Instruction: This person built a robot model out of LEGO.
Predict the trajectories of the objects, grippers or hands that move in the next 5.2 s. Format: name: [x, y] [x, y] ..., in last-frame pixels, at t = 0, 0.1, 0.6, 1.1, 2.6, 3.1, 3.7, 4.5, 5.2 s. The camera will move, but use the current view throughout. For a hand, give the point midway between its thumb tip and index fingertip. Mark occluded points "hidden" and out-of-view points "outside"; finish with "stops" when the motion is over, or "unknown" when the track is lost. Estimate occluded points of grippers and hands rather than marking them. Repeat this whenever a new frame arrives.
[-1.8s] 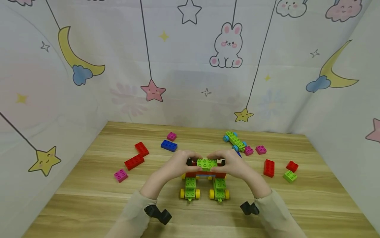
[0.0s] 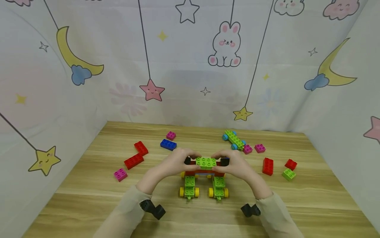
blue 2x4 brick: [168, 144] [168, 144] [168, 144] [168, 144] [170, 146] [170, 147] [177, 141] [196, 143] [201, 148]
left hand: [198, 161] [197, 161] [182, 144] [173, 141] [169, 145] [169, 145] [177, 142] [195, 143] [200, 148]
right hand: [208, 162] [208, 162] [208, 162] [209, 162] [209, 163] [209, 162] [215, 151] [205, 144] [204, 147]

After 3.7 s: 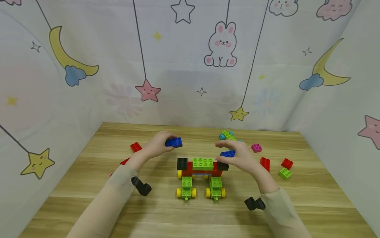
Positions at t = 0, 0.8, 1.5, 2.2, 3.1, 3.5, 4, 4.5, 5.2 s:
blue 2x4 brick: [173, 142] [193, 144] [198, 149] [203, 154] [203, 158] stops
left hand: [173, 142] [192, 144] [197, 148] [195, 153] [195, 158] stops
right hand: [212, 151] [202, 145] [201, 148] [205, 152] [205, 158] stops

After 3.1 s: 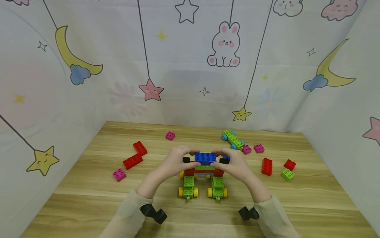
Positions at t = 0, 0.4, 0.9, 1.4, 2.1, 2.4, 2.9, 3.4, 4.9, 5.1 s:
right hand: [207, 158] [207, 158] [208, 159] [208, 159] [208, 159] [208, 160] [208, 159] [222, 145] [228, 151] [227, 152]

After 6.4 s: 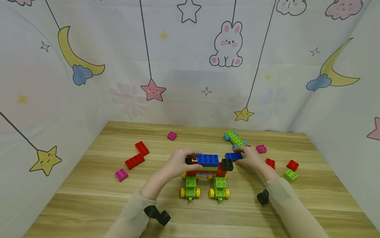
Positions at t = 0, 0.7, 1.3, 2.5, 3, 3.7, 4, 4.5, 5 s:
blue 2x4 brick: [234, 157] [234, 157] [232, 152] [218, 144] [211, 151] [209, 155] stops
right hand: [230, 155] [230, 156] [229, 151] [214, 144] [208, 151] [206, 154] stops

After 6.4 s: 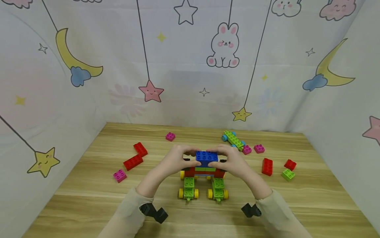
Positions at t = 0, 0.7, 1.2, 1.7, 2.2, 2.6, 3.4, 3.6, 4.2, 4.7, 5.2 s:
left hand: [198, 157] [198, 157] [198, 156] [193, 155] [173, 149] [152, 147] [135, 154] [133, 156] [134, 161] stops

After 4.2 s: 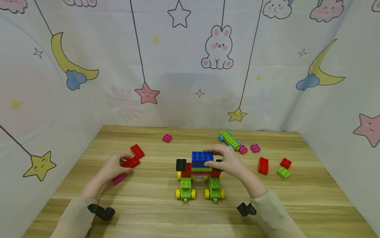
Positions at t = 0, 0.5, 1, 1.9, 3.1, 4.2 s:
red 2x4 brick: [130, 163] [130, 163] [131, 163] [153, 144] [188, 148] [192, 151]
left hand: [131, 163] [130, 164] [131, 162] [153, 144] [189, 148] [192, 150]

